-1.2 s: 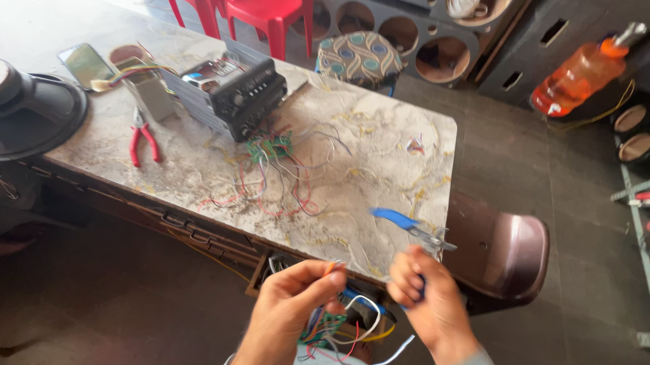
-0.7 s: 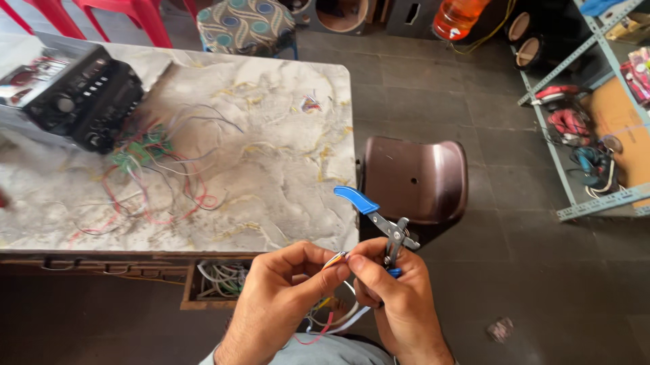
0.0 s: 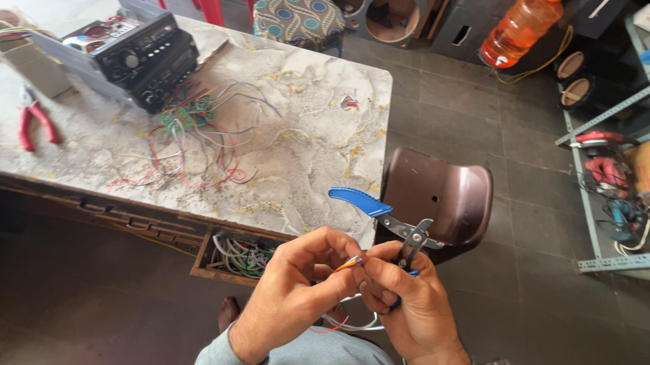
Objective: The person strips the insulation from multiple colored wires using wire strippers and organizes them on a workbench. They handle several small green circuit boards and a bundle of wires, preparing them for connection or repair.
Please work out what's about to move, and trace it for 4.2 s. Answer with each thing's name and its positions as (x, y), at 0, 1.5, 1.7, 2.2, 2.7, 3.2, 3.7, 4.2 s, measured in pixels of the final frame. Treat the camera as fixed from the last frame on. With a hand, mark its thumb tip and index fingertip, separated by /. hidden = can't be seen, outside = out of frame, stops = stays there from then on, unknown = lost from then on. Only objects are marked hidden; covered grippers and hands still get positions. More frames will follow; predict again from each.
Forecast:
blue-handled wire stripper: (409, 235) (367, 231) (382, 238) (392, 229) (341, 199) (321, 187) (329, 184) (327, 190)
bundle of colored wires with small circuit board: (340, 299) (286, 284) (307, 279) (331, 283) (287, 253) (276, 235) (291, 224) (296, 226)
left hand: (357, 274)/(357, 261) (291, 237)/(298, 236) (329, 255)/(327, 254) (350, 246)/(353, 243) (304, 200)/(310, 209) (297, 190)/(306, 206) (309, 185)/(309, 204) (310, 187)/(319, 199)
right hand: (378, 263)/(369, 262) (348, 253)/(333, 242) (345, 266)/(344, 250) (360, 249)/(361, 249) (308, 213)/(313, 200) (299, 198)/(304, 192) (310, 193)/(319, 188) (317, 202)/(324, 192)

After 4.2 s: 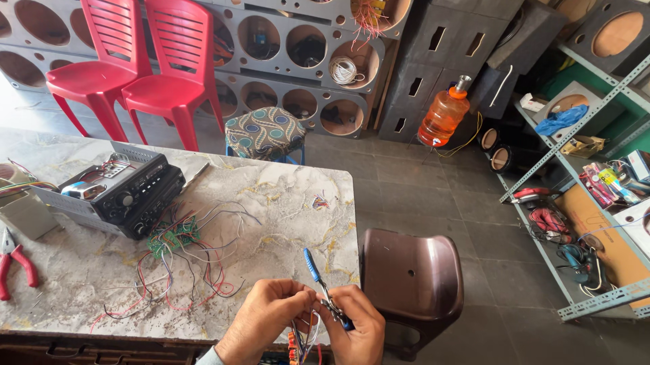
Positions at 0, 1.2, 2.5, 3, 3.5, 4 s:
blue-handled wire stripper: (326, 293) (341, 311) (336, 294) (378, 283) (352, 304) (323, 327)
bundle of colored wires with small circuit board: (302, 335) (314, 357) (318, 356) (302, 337) (305, 333) (292, 332)
left hand: (310, 292)/(318, 302) (323, 309)/(330, 318) (311, 319)/(321, 314) (295, 309)/(300, 314) (294, 309)/(302, 305) (300, 311)/(300, 310)
right hand: (319, 306)/(323, 296) (333, 325)/(338, 320) (332, 313)/(333, 311) (382, 305)/(382, 301) outside (314, 357)/(299, 338)

